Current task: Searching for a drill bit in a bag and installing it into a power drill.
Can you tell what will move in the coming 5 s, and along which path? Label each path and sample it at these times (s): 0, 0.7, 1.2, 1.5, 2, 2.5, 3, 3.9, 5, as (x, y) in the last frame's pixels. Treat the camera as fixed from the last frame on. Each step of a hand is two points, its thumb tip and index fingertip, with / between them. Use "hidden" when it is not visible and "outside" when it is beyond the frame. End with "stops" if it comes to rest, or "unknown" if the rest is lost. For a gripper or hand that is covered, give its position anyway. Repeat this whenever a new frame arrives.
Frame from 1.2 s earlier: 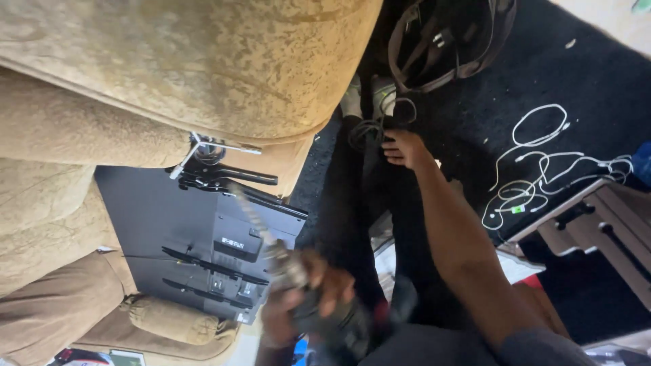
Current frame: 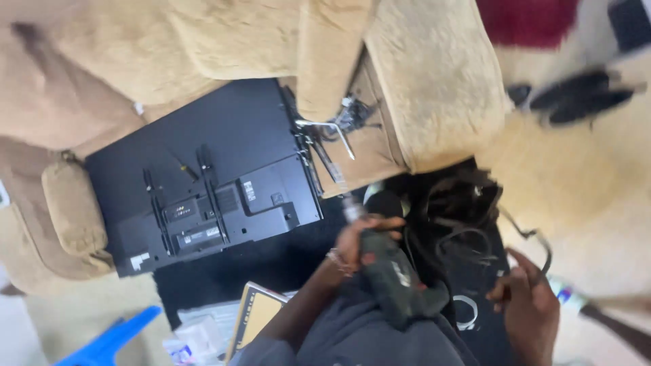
dark corded power drill with bit: (387, 269) (430, 276) (395, 254) (408, 243) (529, 314) (495, 244) (488, 237) (485, 256) (485, 256)
left hand: (371, 221)/(376, 220) (435, 301)/(445, 283) (411, 253)/(411, 246) (435, 227)/(428, 227) (524, 264)/(523, 259) (385, 255)/(357, 238) (390, 253)/(361, 235) (337, 256)/(342, 254) (334, 258)/(335, 261)
right hand: (518, 270)/(508, 250) (455, 241)/(452, 216) (417, 249)/(417, 236) (420, 269)/(442, 249) (511, 305)/(529, 312) (494, 230)/(499, 244) (490, 246)/(494, 242) (460, 279)/(489, 279) (451, 298)/(460, 305)

